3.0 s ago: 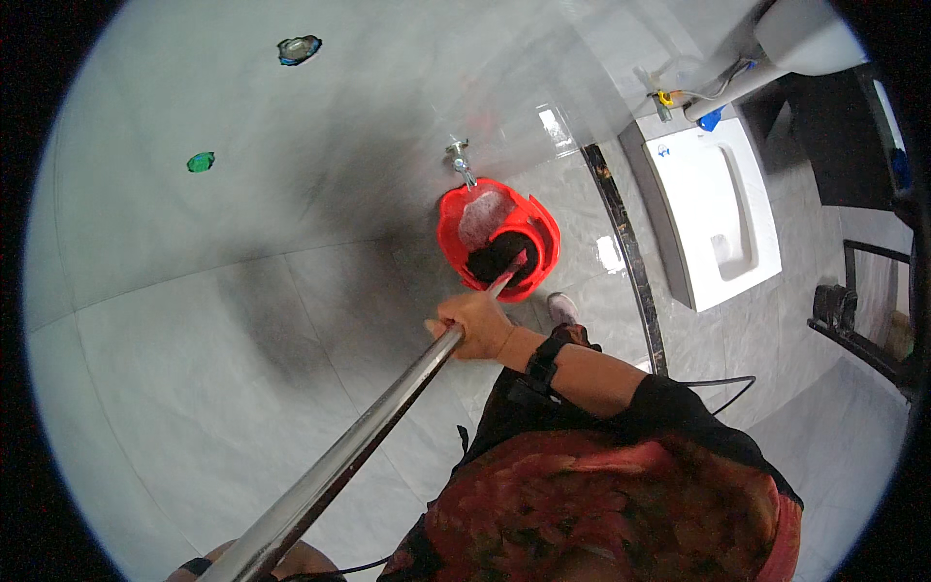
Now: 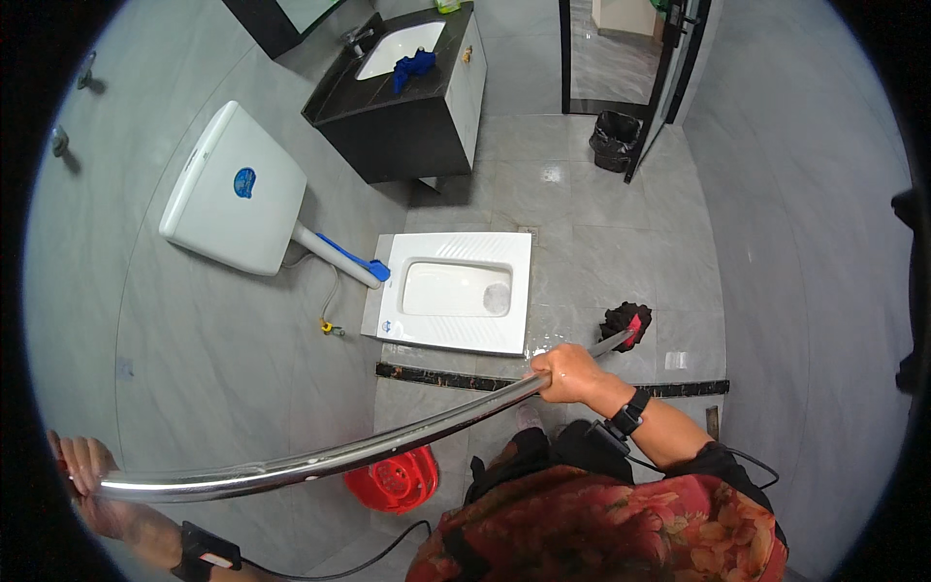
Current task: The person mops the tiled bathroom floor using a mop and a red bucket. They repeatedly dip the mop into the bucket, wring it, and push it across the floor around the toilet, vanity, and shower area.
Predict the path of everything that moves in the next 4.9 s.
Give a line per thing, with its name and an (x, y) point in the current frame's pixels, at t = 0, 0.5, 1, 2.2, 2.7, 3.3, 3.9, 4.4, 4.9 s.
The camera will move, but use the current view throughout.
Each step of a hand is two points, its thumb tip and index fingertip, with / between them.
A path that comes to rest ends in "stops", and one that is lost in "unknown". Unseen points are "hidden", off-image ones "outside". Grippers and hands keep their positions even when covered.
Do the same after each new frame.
mop with steel handle and dark strip head: (502, 397) (459, 311) (412, 140) (490, 143) (465, 171) (476, 172) (529, 154) (512, 212) (532, 189)
right hand: (537, 382)/(544, 378) (492, 289)/(494, 282) (394, 193)/(408, 190) (480, 184)/(492, 186) (447, 240)/(445, 239) (468, 221)/(466, 215) (522, 184)/(520, 182) (480, 266)/(482, 259) (485, 232)/(486, 230)

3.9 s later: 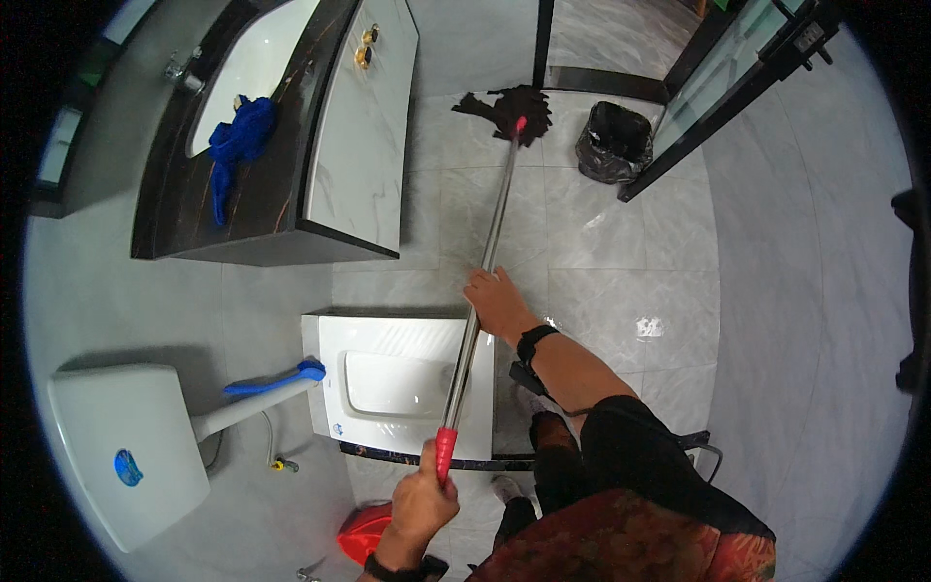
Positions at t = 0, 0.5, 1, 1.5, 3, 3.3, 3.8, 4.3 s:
mop with steel handle and dark strip head: (487, 265) (461, 430) (491, 430) (531, 451) outside outside outside outside
left hand: (446, 483)/(425, 440) outside outside (380, 570)/(358, 551) unknown
right hand: (476, 301)/(472, 296) (427, 479)/(428, 469) (426, 457)/(427, 452) (534, 428)/(545, 420) (449, 517)/(460, 517) (438, 561)/(442, 558) outside (574, 570)/(574, 561)

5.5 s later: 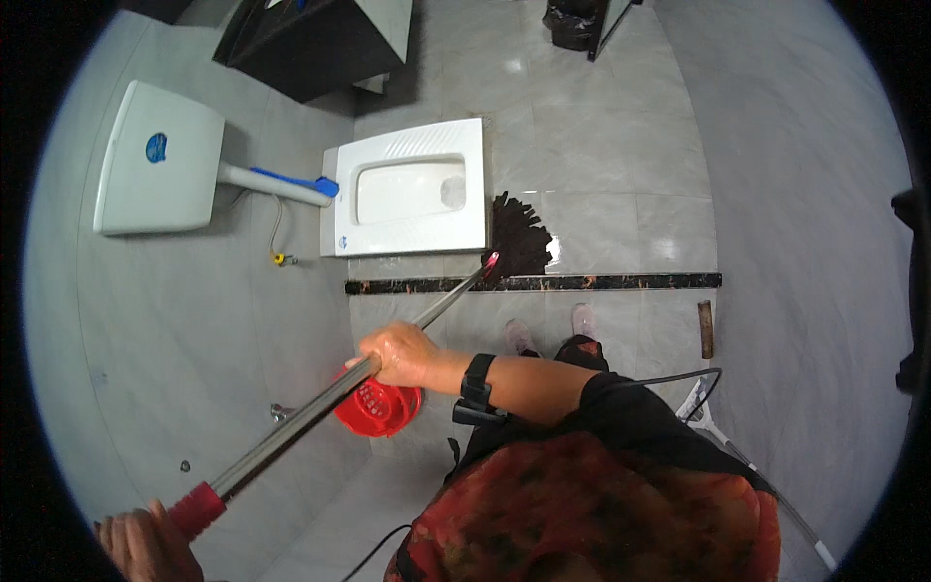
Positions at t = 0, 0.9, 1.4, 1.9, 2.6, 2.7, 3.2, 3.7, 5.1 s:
mop with steel handle and dark strip head: (352, 380) (331, 366) (255, 376) (273, 378) (351, 382) (418, 360) (473, 337) (467, 307) (516, 304)
right hand: (367, 365)/(377, 361) (256, 428)/(277, 419) (182, 442)/(207, 432) (285, 373)/(294, 367) (380, 371)/(385, 368) (438, 357)/(441, 350) (493, 337)/(494, 328) (402, 362)/(400, 354) (511, 312)/(513, 302)

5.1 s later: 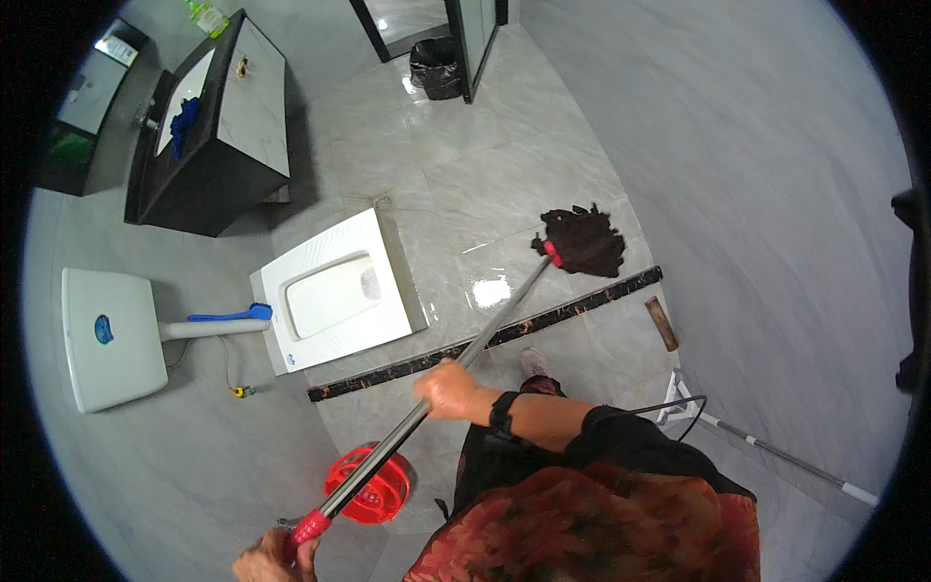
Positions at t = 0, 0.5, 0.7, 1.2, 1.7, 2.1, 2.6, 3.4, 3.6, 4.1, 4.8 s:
mop with steel handle and dark strip head: (417, 413) (369, 377) (382, 313) (496, 282) (525, 335) (502, 275) (452, 184) (314, 96) (275, 94) (267, 110) (318, 139)
left hand: (312, 540)/(292, 543) outside (322, 520)/(310, 533) (427, 411)/(394, 410) (434, 473)/(386, 486) (389, 352)/(335, 355) (326, 151)/(295, 160) (165, 67)/(144, 77) (146, 76)/(130, 78) (154, 166)/(146, 168) (234, 163)/(233, 165)
right hand: (431, 407)/(429, 399) (362, 438)/(355, 431) (363, 371)/(362, 365) (494, 279)/(499, 274) (514, 325)/(521, 323) (499, 278)/(512, 276) (494, 228)/(497, 218) (350, 153)/(351, 156) (303, 143)/(307, 144) (365, 111)/(373, 114) (436, 77)/(439, 89)

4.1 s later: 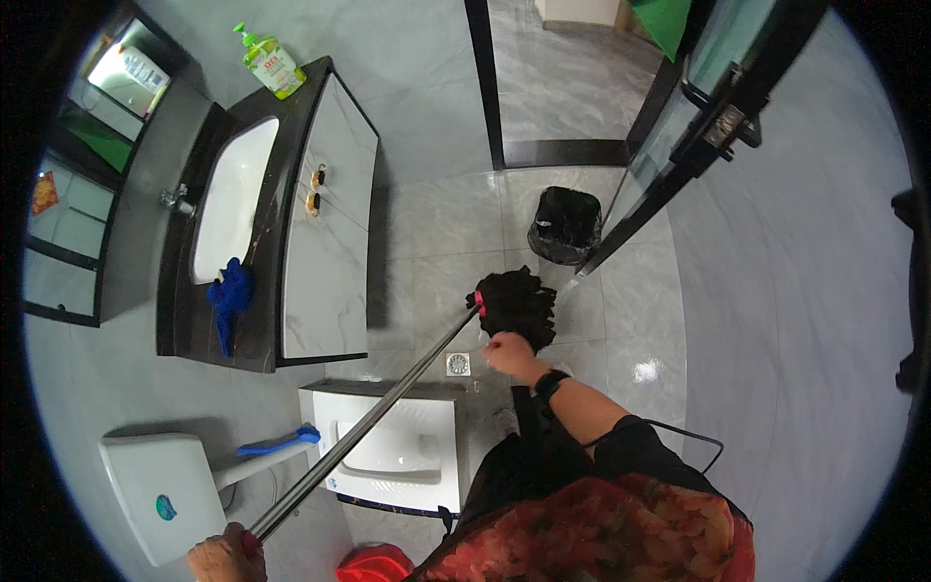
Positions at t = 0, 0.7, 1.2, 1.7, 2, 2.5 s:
mop with steel handle and dark strip head: (371, 418) (417, 365) (427, 386) (425, 391) (431, 390) (434, 386)
trash bin with black liner: (564, 226) (564, 226) (570, 231) (503, 231) (424, 275) (407, 320)
left hand: (255, 545)/(238, 536) (330, 468)/(325, 457) (327, 496)/(324, 487) (335, 499)/(333, 491) (340, 503)/(341, 496) (342, 508)/(343, 498)
right hand: (481, 349)/(488, 350) (562, 263)/(560, 279) (576, 251)/(566, 264) (525, 256)/(525, 259) (454, 289)/(456, 293) (440, 336)/(433, 320)

